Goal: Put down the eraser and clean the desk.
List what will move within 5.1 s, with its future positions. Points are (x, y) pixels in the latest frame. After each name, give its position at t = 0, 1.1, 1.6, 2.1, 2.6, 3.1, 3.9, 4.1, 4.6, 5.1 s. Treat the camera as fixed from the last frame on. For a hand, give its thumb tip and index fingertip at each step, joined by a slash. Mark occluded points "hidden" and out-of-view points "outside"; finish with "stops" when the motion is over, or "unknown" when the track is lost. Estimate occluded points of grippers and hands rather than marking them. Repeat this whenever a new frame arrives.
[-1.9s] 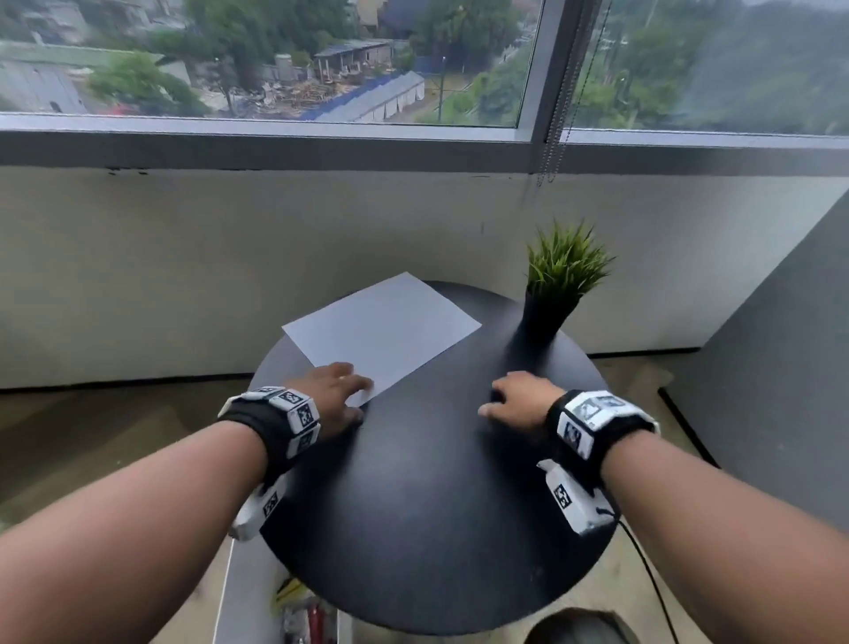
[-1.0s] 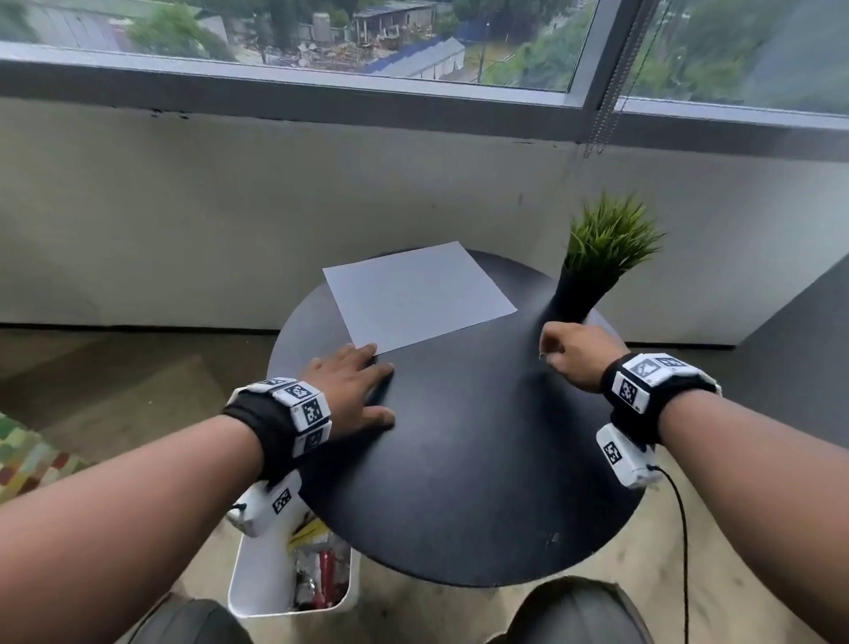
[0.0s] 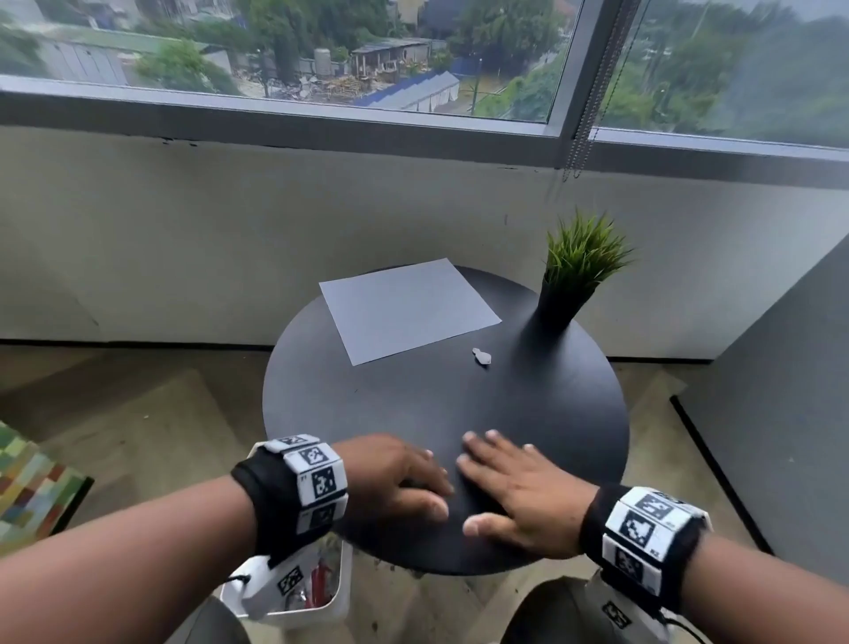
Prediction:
left hand: (449, 510)/(454, 481) (419, 497)/(420, 477) (403, 435)/(401, 414) (375, 441)/(354, 398) (370, 501)/(348, 430) (387, 608)/(386, 488) (385, 463)/(365, 396) (410, 484)/(421, 417) (416, 454)/(405, 420) (438, 461)/(421, 461)
right hand: (464, 525)/(459, 453) (448, 434)/(460, 381) (406, 464)/(420, 407) (415, 525)/(422, 450) (414, 534)/(404, 465) (411, 446)/(416, 393) (415, 472)/(405, 419) (438, 466)/(455, 412) (412, 492)/(419, 491) (455, 407)/(457, 421)

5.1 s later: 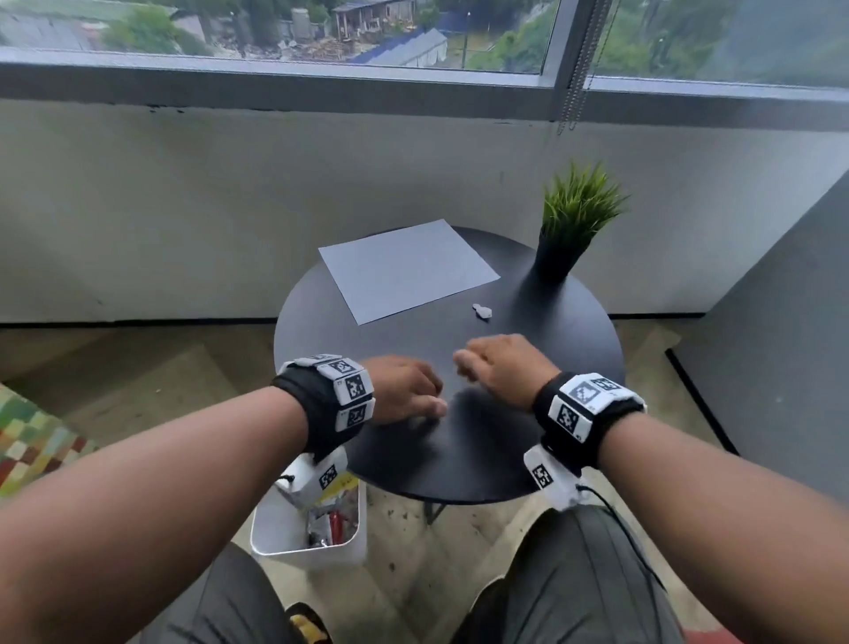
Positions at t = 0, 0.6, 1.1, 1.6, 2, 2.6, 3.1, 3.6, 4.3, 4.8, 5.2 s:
white trash bin: (313, 518) (313, 518) (313, 518) (319, 498) (336, 524) (323, 550) (327, 560) (317, 551) (298, 549) (297, 550) (291, 538)
left hand: (446, 404)/(429, 407) (423, 378)/(424, 344) (342, 354)/(326, 329) (310, 514)/(280, 513) (299, 511)/(291, 492) (270, 547)/(265, 489) (277, 559)/(274, 492) (277, 553)/(273, 485) (279, 556)/(280, 486) (276, 544)/(272, 489) (271, 534)/(260, 495)
right hand: (460, 355)/(461, 368) (491, 388)/(489, 365) (497, 418)/(533, 392) (458, 434)/(495, 399) (481, 431)/(527, 406) (440, 453)/(482, 418) (411, 427)/(453, 389) (357, 454)/(386, 405) (294, 553)/(290, 498) (277, 556)/(264, 508) (410, 400)/(461, 364)

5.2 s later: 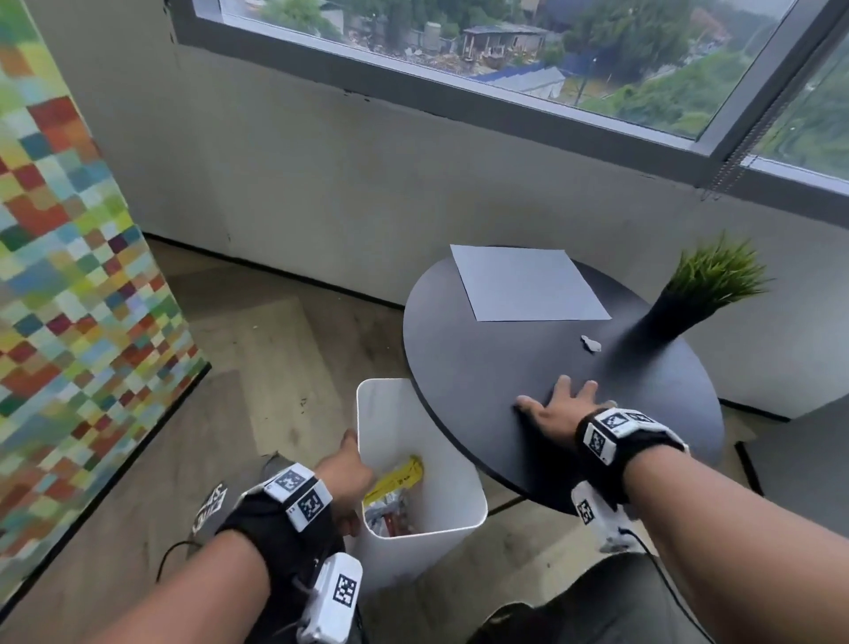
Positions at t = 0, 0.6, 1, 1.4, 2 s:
white trash bin: (414, 478) (425, 479) (429, 482) (412, 477) (407, 442)
left hand: (384, 472)/(368, 438) (401, 469)/(387, 423) (404, 482)/(393, 420) (388, 479)/(385, 420) (391, 467)/(371, 446)
right hand: (518, 401)/(564, 384) (444, 402)/(468, 362) (420, 380)/(433, 342) (447, 480)/(428, 428) (384, 514)/(390, 453)

